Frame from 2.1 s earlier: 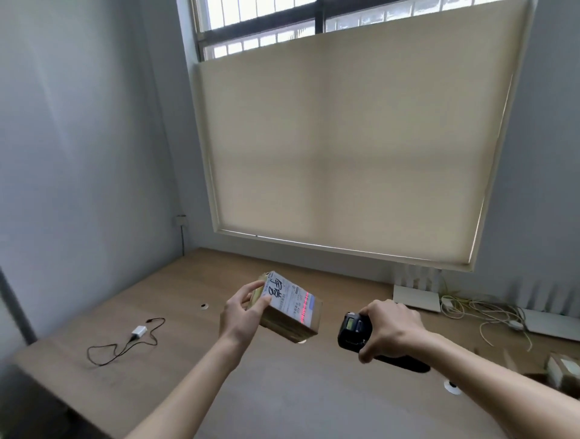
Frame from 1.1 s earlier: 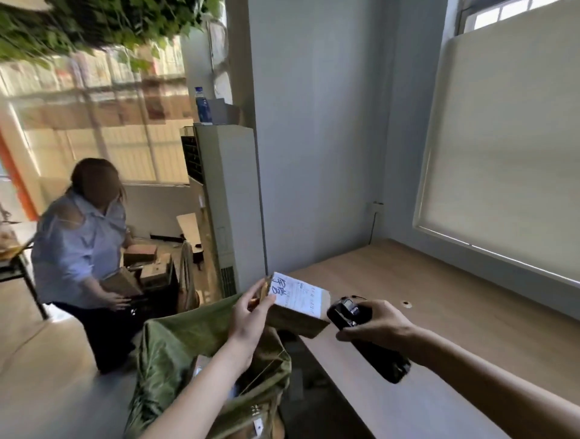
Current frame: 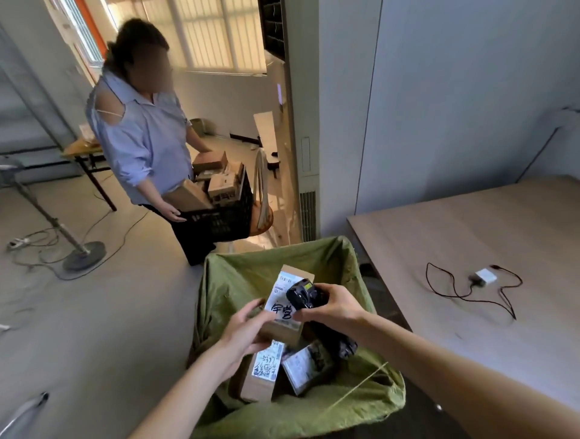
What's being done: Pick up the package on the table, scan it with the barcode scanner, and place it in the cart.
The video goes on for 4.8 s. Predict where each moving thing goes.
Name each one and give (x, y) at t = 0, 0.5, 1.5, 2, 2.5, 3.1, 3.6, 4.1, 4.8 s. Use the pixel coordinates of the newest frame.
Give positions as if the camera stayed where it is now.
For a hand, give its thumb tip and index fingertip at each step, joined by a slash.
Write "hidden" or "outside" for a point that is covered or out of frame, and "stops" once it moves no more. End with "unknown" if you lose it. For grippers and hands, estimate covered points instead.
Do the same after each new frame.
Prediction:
black handheld barcode scanner: (321, 318) (349, 326) outside hidden hidden hidden hidden hidden hidden
small cardboard box with black handwriting on its label: (288, 305) (310, 328) stops
left hand: (279, 317)/(265, 299) (297, 323)/(284, 318) outside unknown
right hand: (293, 317)/(301, 298) (325, 320)/(337, 303) outside unknown

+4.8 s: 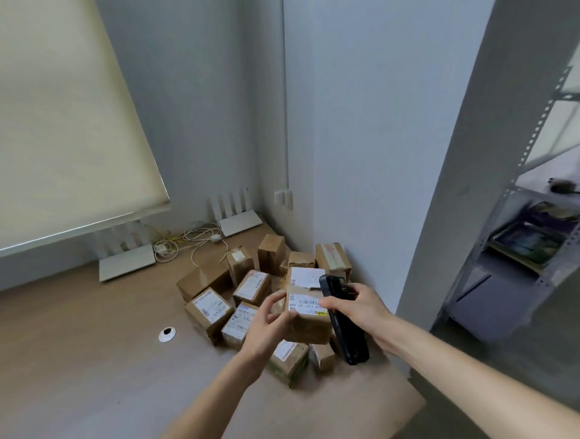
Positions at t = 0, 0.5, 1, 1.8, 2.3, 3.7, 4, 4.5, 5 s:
black handheld barcode scanner: (343, 320) (276, 289) (173, 300) (134, 329) (113, 355) hidden hidden hidden hidden
taped cardboard box with two white labels: (306, 305) (231, 278) (106, 271) outside outside hidden hidden hidden hidden
left hand: (297, 309)/(290, 294) (218, 295)/(197, 252) (85, 289)/(49, 252) outside outside unknown
right hand: (318, 301)/(332, 291) (241, 279)/(262, 256) (120, 293)/(166, 261) (76, 363)/(105, 304) (49, 406)/(81, 334) unknown

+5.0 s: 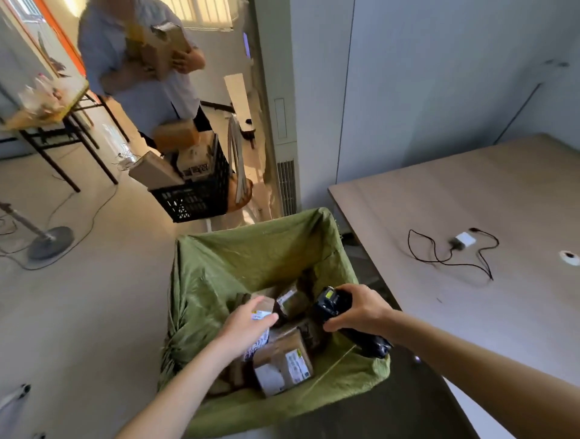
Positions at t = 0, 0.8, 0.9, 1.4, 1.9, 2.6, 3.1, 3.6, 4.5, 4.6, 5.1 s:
left hand: (276, 315)/(265, 298) outside unknown
right hand: (323, 329)/(329, 296) outside unknown

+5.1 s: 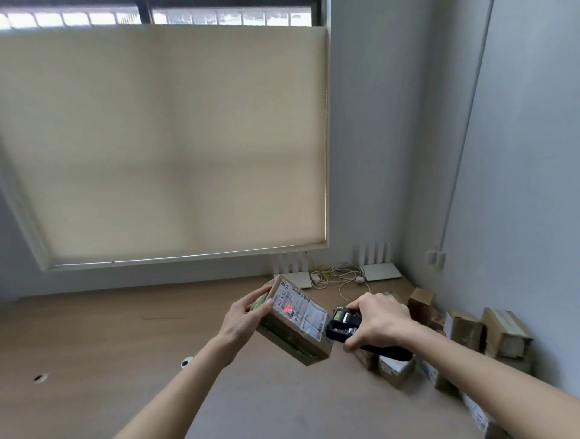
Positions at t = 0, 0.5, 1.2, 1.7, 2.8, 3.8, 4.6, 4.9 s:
black handheld barcode scanner: (366, 335) (348, 337) (154, 399) hidden outside outside outside outside
cardboard box with green stripe: (295, 320) (276, 330) (68, 400) hidden hidden hidden hidden hidden
left hand: (274, 298)/(274, 284) (253, 309)/(253, 294) outside unknown
right hand: (342, 348)/(345, 318) (326, 353)/(330, 322) (109, 426)/(128, 378) unknown

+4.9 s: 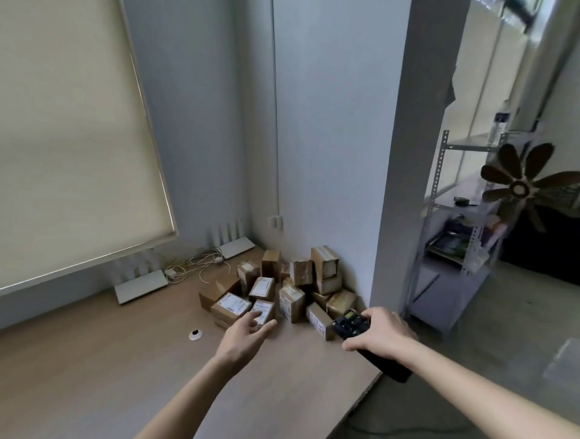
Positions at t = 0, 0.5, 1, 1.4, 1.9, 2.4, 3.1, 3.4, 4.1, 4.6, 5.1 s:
black handheld barcode scanner: (371, 346) (352, 310) (342, 336) (338, 328) (340, 323) (305, 312) (253, 286) (247, 285) (158, 329) hidden hidden
slim cardboard box marked 3753: (320, 320) (320, 320) (320, 320) (319, 316) (315, 319) (270, 297) (180, 287) (172, 291) (68, 335) hidden hidden
left hand: (275, 321)/(262, 312) (303, 294)/(296, 290) (315, 310)/(305, 304) (311, 312)/(305, 310) (302, 312)/(301, 304) (258, 295)/(252, 278) (162, 286)/(156, 265) (153, 290)/(144, 270) (43, 364)/outside unknown
right hand: (338, 347)/(354, 325) (330, 308)/(344, 296) (328, 334)/(339, 324) (328, 328)/(336, 317) (328, 321)/(335, 312) (285, 310)/(296, 297) (233, 303)/(233, 276) (226, 301)/(225, 273) (122, 352)/(130, 325) unknown

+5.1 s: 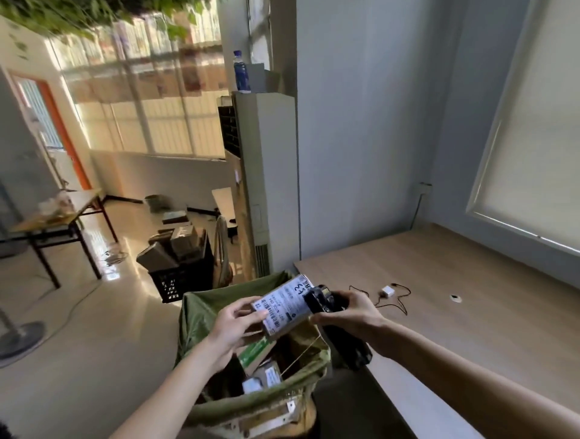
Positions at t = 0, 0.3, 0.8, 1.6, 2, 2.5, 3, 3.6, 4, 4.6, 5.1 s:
black handheld barcode scanner: (337, 327) (303, 297) (292, 294) (322, 285) (532, 347) hidden hidden hidden hidden hidden hidden
slim cardboard box marked 3753: (285, 307) (251, 292) (259, 295) hidden hidden hidden hidden hidden hidden hidden hidden
left hand: (266, 319)/(264, 305) (237, 299)/(231, 292) (249, 295)/(242, 294) (281, 269)/(280, 263) (438, 288)/(432, 273) unknown
right hand: (313, 325)/(320, 309) (281, 295)/(289, 285) (274, 290)/(282, 284) (300, 279)/(319, 266) (486, 321)/(524, 325) unknown

